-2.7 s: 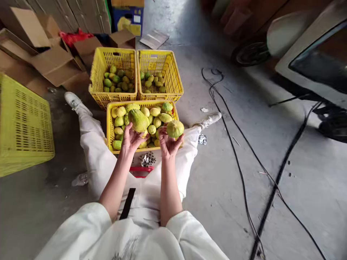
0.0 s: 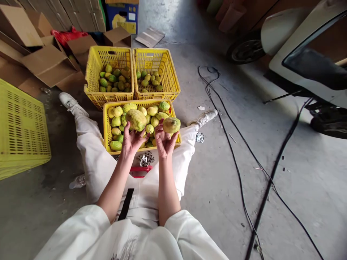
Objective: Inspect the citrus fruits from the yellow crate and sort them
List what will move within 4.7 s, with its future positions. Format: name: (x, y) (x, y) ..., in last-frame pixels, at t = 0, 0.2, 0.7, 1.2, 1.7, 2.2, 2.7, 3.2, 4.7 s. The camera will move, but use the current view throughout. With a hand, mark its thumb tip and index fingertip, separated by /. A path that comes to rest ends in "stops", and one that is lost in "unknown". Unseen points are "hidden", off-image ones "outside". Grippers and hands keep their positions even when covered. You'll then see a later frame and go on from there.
half green, half yellow citrus: (171, 125) (169, 127) (165, 130) (166, 129) (170, 128) (165, 126) (170, 133) (171, 137) (178, 133)
left hand: (130, 122)/(136, 119) (130, 122)/(137, 117) (132, 122)/(136, 119) (137, 124)/(136, 121) (133, 121)/(131, 120) (128, 121)/(129, 119) (133, 121)/(132, 120) (134, 120)/(133, 120) (137, 124)/(133, 123)
right hand: (176, 126)/(169, 121) (175, 126)/(168, 122) (172, 129)/(169, 122) (174, 125)/(164, 123) (177, 124)/(166, 123) (165, 128)/(166, 123) (180, 129)/(169, 126) (181, 127)/(174, 129) (189, 128)/(177, 121)

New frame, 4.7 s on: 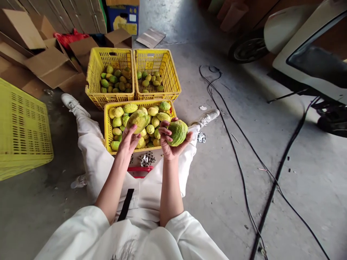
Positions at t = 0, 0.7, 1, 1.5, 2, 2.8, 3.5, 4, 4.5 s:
large bumpy yellow-green citrus: (138, 121) (137, 120) (133, 121) (133, 122) (135, 124) (137, 125) (135, 125) (135, 125) (135, 130)
half green, half yellow citrus: (177, 133) (174, 132) (168, 126) (168, 128) (168, 130) (165, 122) (174, 130) (175, 133) (175, 124)
left hand: (136, 124)/(132, 123) (136, 123)/(132, 119) (134, 123)/(130, 125) (136, 125)/(127, 126) (138, 126)/(128, 118) (142, 126)/(132, 124) (143, 127)/(127, 121) (140, 123)/(131, 122) (135, 121)/(134, 124)
right hand: (188, 128)/(176, 120) (183, 136)/(178, 118) (179, 130)/(173, 113) (175, 124)/(169, 116) (174, 123)/(168, 115) (176, 123)/(169, 114) (185, 124)/(173, 120) (187, 123)/(179, 123) (184, 120)/(174, 114)

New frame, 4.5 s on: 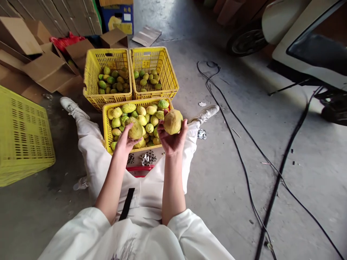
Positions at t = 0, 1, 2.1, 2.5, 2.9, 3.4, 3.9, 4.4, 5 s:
large bumpy yellow-green citrus: (134, 130) (129, 138) (114, 73) stops
half green, half yellow citrus: (173, 122) (147, 56) hidden hidden hidden hidden hidden hidden hidden
ridged yellow citrus: (140, 143) (140, 143) (140, 143) (140, 143) (140, 143) (140, 143) (141, 142) (141, 142) (138, 130)
smooth elongated yellow citrus: hidden hidden hidden hidden (153, 106) (153, 111) (149, 110) (163, 125) (164, 124)
left hand: (134, 121)/(132, 125) (123, 132)/(124, 137) (110, 109)/(114, 107) (139, 152)/(134, 146) (139, 147)/(135, 143) (139, 146)/(135, 141) (145, 146)/(139, 141) (144, 146)/(138, 140) (138, 129)/(136, 131)
right hand: (181, 117)/(171, 113) (171, 70)/(160, 65) (143, 151)/(141, 149) (143, 152)/(142, 151) (146, 130)/(146, 130) (137, 115)/(143, 114) (146, 115)/(151, 108) (159, 129)/(164, 122) (165, 123)/(167, 125)

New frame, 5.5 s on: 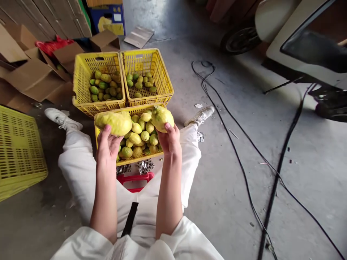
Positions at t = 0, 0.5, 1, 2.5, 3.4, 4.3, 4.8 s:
ridged yellow citrus: (114, 123) (119, 136) (119, 138) (108, 143) (117, 145) (115, 144) (107, 142)
smooth elongated yellow citrus: (162, 119) (158, 135) (155, 140) (166, 133) (165, 131) (166, 129) (160, 134)
left hand: (110, 122)/(107, 119) (113, 130)/(116, 130) (115, 133)/(113, 132) (93, 140)/(109, 129) (107, 137)/(118, 130) (107, 135)/(115, 129) (92, 138)/(108, 127)
right hand: (166, 121)/(166, 118) (154, 138)/(166, 131) (153, 144)/(163, 131) (176, 135)/(166, 129) (172, 132)/(167, 127) (174, 131)/(166, 125) (165, 140)/(163, 132)

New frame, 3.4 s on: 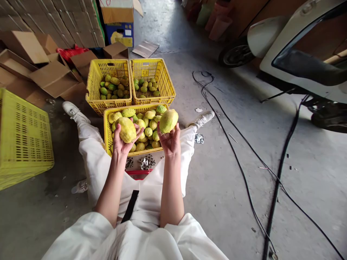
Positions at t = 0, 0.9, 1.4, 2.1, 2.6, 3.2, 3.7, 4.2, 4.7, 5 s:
ridged yellow citrus: (126, 130) (125, 129) (118, 126) (127, 125) (126, 126) (129, 131) (124, 130) (126, 129) (128, 128) (124, 124)
smooth elongated yellow citrus: (169, 121) (170, 118) (165, 120) (172, 125) (170, 121) (172, 121) (176, 123) (171, 122) (166, 126) (164, 125)
left hand: (119, 122)/(129, 117) (119, 120)/(126, 116) (106, 121)/(121, 113) (115, 120)/(126, 113) (113, 118)/(126, 113) (119, 121)/(127, 119) (114, 124)/(124, 118) unknown
right hand: (175, 121)/(171, 117) (177, 119)/(170, 114) (170, 123)/(168, 118) (180, 122)/(173, 118) (178, 119)/(168, 118) (179, 120)/(169, 119) (176, 127)/(176, 122) (173, 126)/(171, 121) (167, 128)/(169, 122) (168, 124)/(165, 120)

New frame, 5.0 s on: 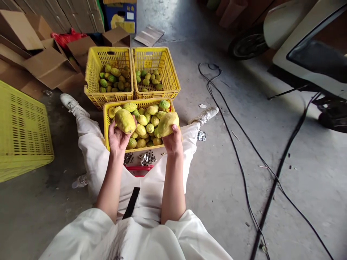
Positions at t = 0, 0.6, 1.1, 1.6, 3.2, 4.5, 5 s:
ridged yellow citrus: (125, 121) (131, 126) (129, 125) (131, 124) (121, 111) (114, 81) (114, 81)
smooth elongated yellow citrus: (168, 124) (156, 131) (161, 129) (157, 126) (154, 96) hidden hidden
left hand: (115, 118)/(120, 111) (120, 122)/(126, 117) (124, 122)/(125, 119) (128, 123)/(125, 121) (109, 92)/(113, 95) (121, 105)/(117, 102) (122, 117)/(118, 109)
right hand: (173, 123)/(169, 118) (153, 131)/(160, 126) (154, 130)/(170, 123) (157, 128)/(165, 124) (158, 87)/(159, 96) (186, 89)/(172, 93) (162, 106)/(164, 106)

